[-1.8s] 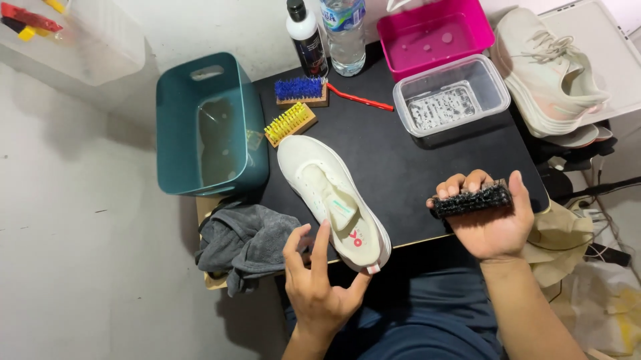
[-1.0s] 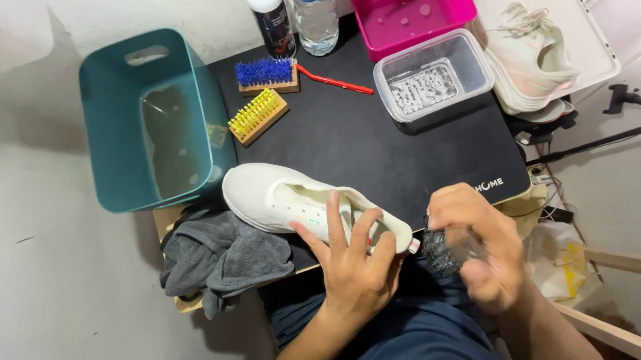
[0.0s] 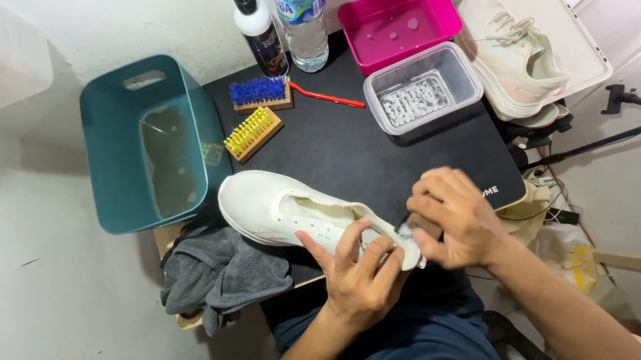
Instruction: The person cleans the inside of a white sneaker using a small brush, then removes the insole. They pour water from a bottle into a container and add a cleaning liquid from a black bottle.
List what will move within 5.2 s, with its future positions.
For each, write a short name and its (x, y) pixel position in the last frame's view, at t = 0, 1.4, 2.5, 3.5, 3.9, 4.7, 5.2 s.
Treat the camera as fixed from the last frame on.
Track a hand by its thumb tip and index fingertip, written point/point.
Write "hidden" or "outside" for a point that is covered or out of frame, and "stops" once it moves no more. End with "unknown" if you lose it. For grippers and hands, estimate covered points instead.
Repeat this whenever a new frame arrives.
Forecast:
white laceless sneaker: (314, 217) (328, 208) (321, 200) (317, 209) (314, 212) (317, 212) (318, 218)
wooden brush with black bristles: (421, 228) (453, 216) (426, 246) (409, 220) (399, 201) (439, 170) (438, 169)
left hand: (401, 254)/(398, 255) (428, 242)/(414, 246) (403, 254)/(393, 253) (400, 257)/(383, 257) (397, 260)/(377, 258) (372, 274)/(348, 241) (343, 270)/(310, 220)
right hand: (413, 228)/(415, 210) (447, 222)/(445, 207) (425, 256)/(409, 237) (404, 228)/(396, 210) (389, 204)/(392, 193) (438, 168)/(432, 162) (437, 168)/(432, 161)

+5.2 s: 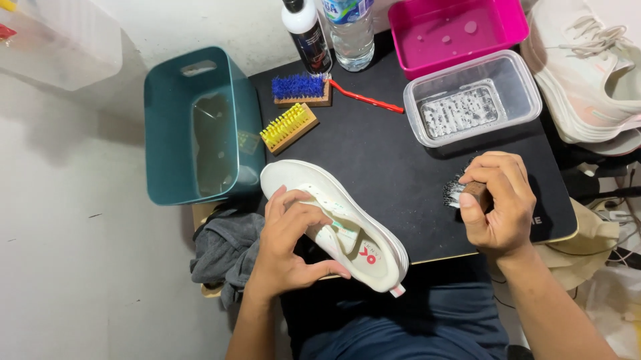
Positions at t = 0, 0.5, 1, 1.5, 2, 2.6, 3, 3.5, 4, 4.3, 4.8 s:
white laceless sneaker: (335, 224) (335, 225) (344, 214) (375, 228) (381, 234) (387, 232) (382, 228) (380, 226) (384, 224) stops
wooden brush with black bristles: (469, 194) (468, 194) (497, 193) (496, 225) (548, 203) (491, 231) (481, 239) (512, 199) (527, 192) (487, 207) (527, 173)
left hand: (350, 279)/(326, 225) (326, 253)/(318, 251) (365, 240)/(374, 233) (420, 248)/(420, 244) (431, 259)/(428, 256) (438, 266)/(432, 255) (432, 256)/(427, 249) (423, 253)/(422, 246) (411, 247)/(412, 245) (401, 254)/(411, 248) (393, 250)/(409, 251)
right hand: (466, 194)/(465, 184) (465, 192)/(464, 183) (506, 189)/(489, 182) (454, 250)/(492, 218) (540, 199)/(540, 190) (459, 253)/(473, 223) (452, 262)/(465, 233) (506, 201)/(516, 184) (517, 189)/(528, 175) (485, 212)/(496, 189) (550, 158)/(535, 166)

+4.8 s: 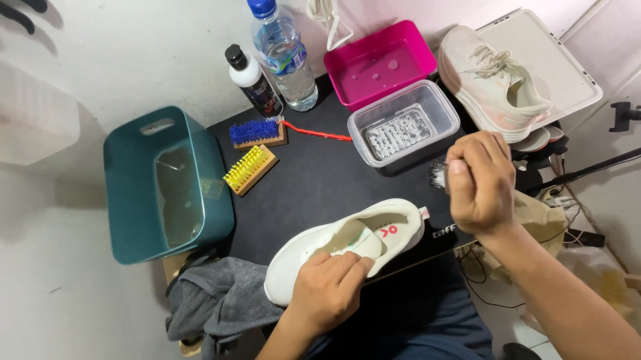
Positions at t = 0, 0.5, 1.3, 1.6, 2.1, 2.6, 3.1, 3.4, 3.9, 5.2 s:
white laceless sneaker: (344, 243) (347, 236) (335, 262) (335, 288) (314, 229) (302, 224) (305, 227) (306, 230) (303, 231) (310, 233)
wooden brush with black bristles: (447, 176) (445, 199) (439, 260) (452, 309) (417, 311) (412, 290) (420, 253) (404, 268) (382, 264) (407, 262)
left hand: (353, 264)/(368, 262) (326, 263)/(341, 261) (356, 299)/(338, 266) (342, 316)/(353, 300) (321, 271)/(336, 266) (336, 288)/(340, 273) (287, 222)/(292, 211) (296, 229)/(304, 243) (301, 223)/(307, 240) (301, 223)/(309, 245)
right hand: (458, 161)/(452, 169) (485, 173)/(439, 192) (401, 276)/(425, 248) (407, 320)/(435, 294) (374, 298)/(407, 293) (379, 292)/(404, 277) (440, 242)/(421, 240) (418, 273)/(391, 252) (380, 279)/(355, 242) (403, 281)/(376, 251)

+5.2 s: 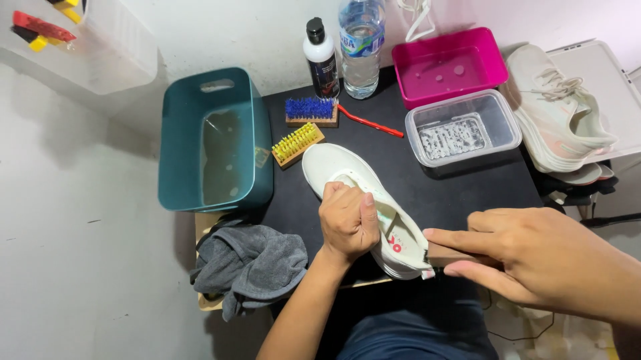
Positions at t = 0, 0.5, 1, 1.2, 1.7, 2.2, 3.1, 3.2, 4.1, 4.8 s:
wooden brush with black bristles: (461, 256) (444, 255) (480, 257) (419, 243) (413, 252) (419, 255) (483, 236) (459, 253) (445, 241) (423, 225)
left hand: (364, 196)/(362, 221) (367, 199)/(363, 222) (368, 197)/(364, 220) (367, 198)/(362, 223) (367, 199)/(359, 224) (366, 198)/(358, 223) (366, 199)/(357, 224) (366, 200)/(358, 224) (373, 225)/(339, 195) (393, 210)/(386, 202)
right hand: (455, 273)/(428, 240) (434, 272)/(417, 248) (469, 273)/(450, 239) (406, 263)/(392, 226) (405, 274)/(384, 238) (411, 273)/(392, 240) (473, 250)/(456, 218) (452, 271)/(436, 231) (438, 259)/(433, 218) (427, 217)/(418, 196)

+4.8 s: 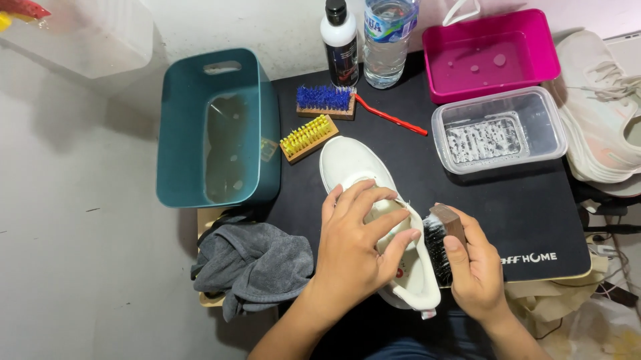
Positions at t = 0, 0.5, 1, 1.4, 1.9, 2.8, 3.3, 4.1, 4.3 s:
white laceless sneaker: (381, 220) (383, 220) (376, 225) (375, 227) (381, 233) (375, 223) (373, 235) stops
wooden brush with black bristles: (446, 243) (453, 223) (450, 247) (457, 276) (466, 250) (452, 240) (445, 231) stops
left hand: (415, 231)/(407, 221) (424, 229)/(411, 211) (404, 231)/(404, 224) (406, 272)/(386, 225) (342, 161)/(349, 171) (332, 158)/(345, 171) (369, 252)/(294, 194) (374, 277)/(351, 245) (400, 314)/(389, 290)
right hand: (451, 236)/(442, 208) (447, 241)/(471, 202) (447, 260)/(452, 226) (451, 285)/(448, 250) (471, 254)/(472, 218) (446, 247)/(458, 209) (452, 254)/(456, 234) (419, 264)/(420, 237) (407, 326)/(398, 286)

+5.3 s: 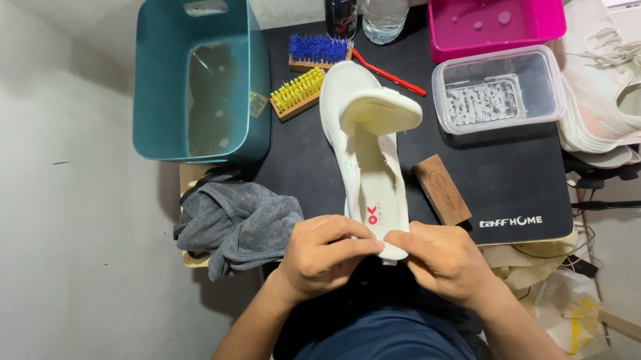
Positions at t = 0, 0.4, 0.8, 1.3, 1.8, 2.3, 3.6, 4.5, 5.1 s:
white laceless sneaker: (371, 165) (368, 162) (367, 163) (371, 163) (382, 163) (388, 164) (386, 166) (391, 167) (396, 168)
wooden brush with black bristles: (442, 190) (442, 190) (433, 191) (397, 250) (381, 242) (411, 245) (440, 262) (405, 243) (435, 262)
left hand: (367, 243)/(379, 245) (369, 240)/(373, 228) (373, 245)/(337, 189) (389, 223)/(340, 179) (384, 219)/(353, 188) (405, 233)/(345, 182) (406, 267)/(349, 180) (398, 252)/(353, 184) (406, 261)/(355, 183)
right hand: (410, 243)/(386, 244) (402, 238)/(417, 212) (426, 210)/(442, 166) (397, 272)/(374, 235) (378, 264)/(362, 226) (403, 262)/(393, 215) (434, 274)/(406, 232) (393, 258)/(380, 208) (428, 280)/(397, 230)

